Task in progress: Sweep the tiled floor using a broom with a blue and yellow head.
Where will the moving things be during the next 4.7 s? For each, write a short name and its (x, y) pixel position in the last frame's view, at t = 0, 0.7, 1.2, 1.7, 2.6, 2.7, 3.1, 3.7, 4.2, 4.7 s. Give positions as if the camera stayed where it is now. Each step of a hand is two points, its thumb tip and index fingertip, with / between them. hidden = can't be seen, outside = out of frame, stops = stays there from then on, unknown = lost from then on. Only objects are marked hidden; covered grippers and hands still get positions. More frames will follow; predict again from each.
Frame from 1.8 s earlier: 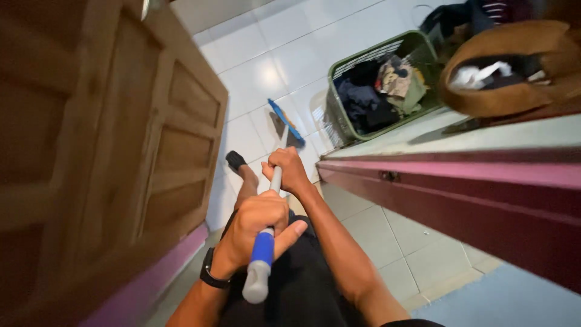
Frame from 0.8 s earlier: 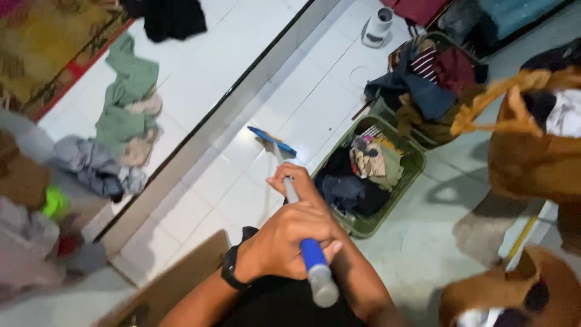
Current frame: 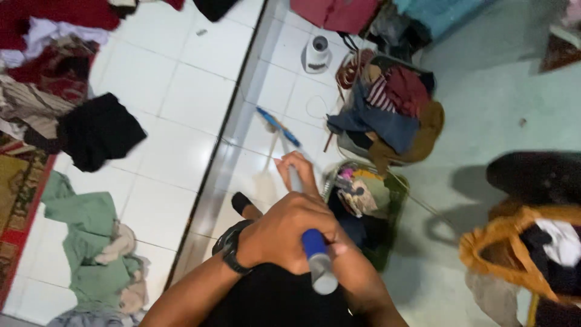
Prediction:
broom with blue and yellow head: (293, 173) outside outside (255, 44) (278, 51) (274, 63) (260, 85) (277, 73) (250, 59) (277, 96)
left hand: (340, 253)/(321, 244) outside outside outside/(242, 7) (269, 64)/(252, 57) (268, 69)/(252, 64) (244, 44)/(234, 50) (280, 96)/(259, 90) (260, 92)/(247, 87) (288, 76)/(279, 78)
right hand: (277, 164)/(286, 164) outside/(296, 3) (275, 4)/(280, 10) (247, 72)/(247, 75) (275, 55)/(277, 62) (269, 69)/(272, 75) (264, 102)/(266, 104) (273, 79)/(276, 85) (243, 65)/(250, 64) (278, 110)/(269, 101)

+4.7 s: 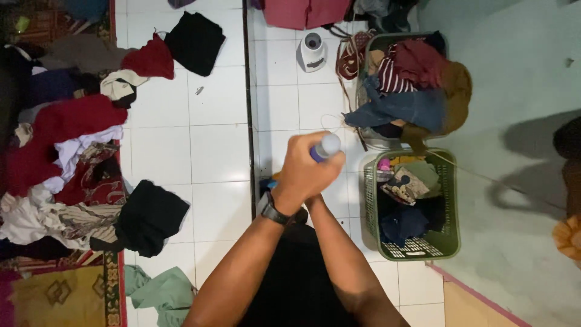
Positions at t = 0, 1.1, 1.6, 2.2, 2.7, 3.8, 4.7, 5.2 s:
broom with blue and yellow head: (318, 154) (300, 177) (364, 160) (365, 98) (378, 128) (382, 224) (374, 221) (400, 214)
left hand: (337, 151)/(327, 155) (333, 177)/(319, 183) (417, 217)/(418, 204) (412, 82)/(395, 70) (405, 89)/(392, 79) (399, 210)/(390, 199) (407, 235)/(406, 237) (438, 229)/(448, 220)
right hand: (315, 155)/(303, 149) (299, 169)/(294, 169) (338, 152)/(345, 154) (346, 113)/(343, 115) (354, 142)/(356, 146) (364, 217)/(364, 220) (357, 204)/(350, 211) (382, 207)/(372, 212)

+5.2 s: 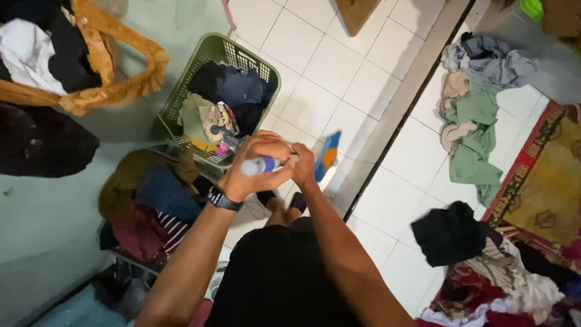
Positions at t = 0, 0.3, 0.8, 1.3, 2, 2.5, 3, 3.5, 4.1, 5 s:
broom with blue and yellow head: (290, 160) (285, 143) (310, 158) (301, 53) (327, 76) (332, 36) (328, 150) (343, 114) (307, 18) outside
left hand: (294, 163)/(279, 164) (280, 153)/(271, 161) (322, 123)/(313, 135) (329, 53)/(296, 54) (354, 47)/(328, 45) outside (362, 117)/(349, 106) (365, 86)/(355, 74) outside outside
right hand: (285, 154)/(296, 154) (268, 137)/(283, 144) (294, 162)/(295, 159) (278, 61)/(281, 62) (303, 92)/(308, 94) (305, 53)/(311, 66) (310, 156)/(313, 158) (328, 120)/(329, 122) (292, 26)/(297, 40) (333, 18)/(337, 16)

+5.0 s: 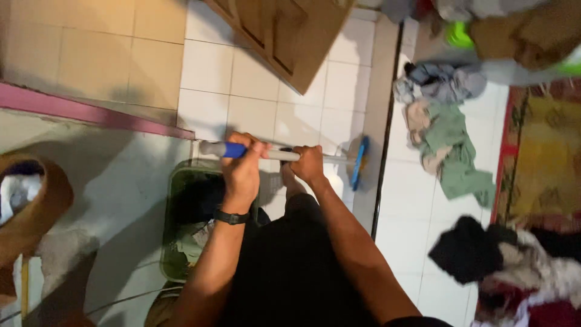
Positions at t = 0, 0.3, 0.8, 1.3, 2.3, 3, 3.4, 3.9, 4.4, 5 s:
broom with blue and yellow head: (283, 155) (259, 125) (234, 95) (336, 129) (439, 10) outside (428, 6) (423, 66) (395, 64) (362, 82)
wooden panel door: (283, 36) (283, 36) (283, 36) (283, 36) (283, 36) (283, 36) (283, 36) (283, 36) outside outside
left hand: (255, 145)/(249, 152) (238, 106)/(232, 129) (286, 97)/(269, 112) (433, 143)/(401, 152) (503, 10)/(484, 18) outside outside outside outside (312, 41)/(276, 8)
right hand: (289, 162)/(291, 158) (253, 137)/(258, 134) (216, 114)/(230, 114) (320, 136)/(327, 129) (398, 30)/(410, 29) (382, 19)/(395, 17) (388, 48)/(388, 42) (402, 55)/(391, 53) (385, 64)/(385, 63) (357, 86)/(363, 88)

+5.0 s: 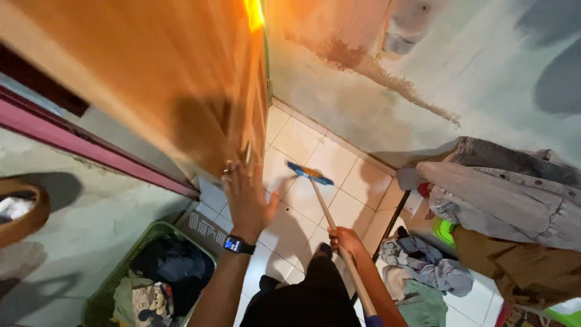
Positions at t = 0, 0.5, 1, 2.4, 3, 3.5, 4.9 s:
broom with blue and yellow head: (333, 229) (300, 168) (258, 147) (244, 157) (260, 141) (302, 151) (310, 185)
wooden panel door: (182, 86) (149, 84) (159, 81) stops
left hand: (278, 191)/(258, 162) (207, 164)/(180, 145) (248, 159)/(228, 129) unknown
right hand: (327, 230)/(332, 233) (297, 162)/(297, 166) (260, 134)/(259, 136) (240, 152)/(244, 156) (257, 163)/(261, 170) (300, 165)/(303, 167) (292, 197)/(292, 203)

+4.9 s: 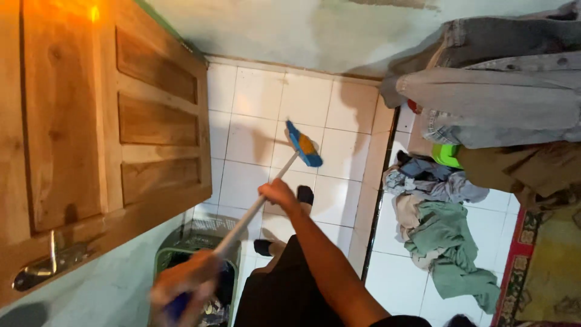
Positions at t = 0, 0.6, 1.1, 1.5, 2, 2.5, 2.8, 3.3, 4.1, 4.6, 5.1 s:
broom with blue and yellow head: (266, 193) (284, 193) (253, 191) (226, 203) (264, 207) (301, 255) (313, 270) outside (265, 253) (161, 211) (126, 234)
wooden panel door: (100, 136) (100, 136) (100, 136) (100, 136) (100, 136) (66, 193) (116, 153) (263, 79) stops
left hand: (211, 271)/(205, 280) (269, 245)/(263, 253) (190, 292)/(187, 302) (193, 270)/(198, 268) outside outside outside outside (216, 290)/(212, 298) (103, 262)/(72, 278) outside
right hand: (263, 193)/(267, 196) (286, 177)/(289, 183) (254, 178)/(259, 180) (239, 187)/(246, 187) (253, 200)/(255, 204) (293, 250)/(294, 251) (301, 260)/(304, 268) (327, 269)/(319, 269) (286, 225)/(286, 230) (196, 192)/(200, 194) (179, 206)/(186, 207)

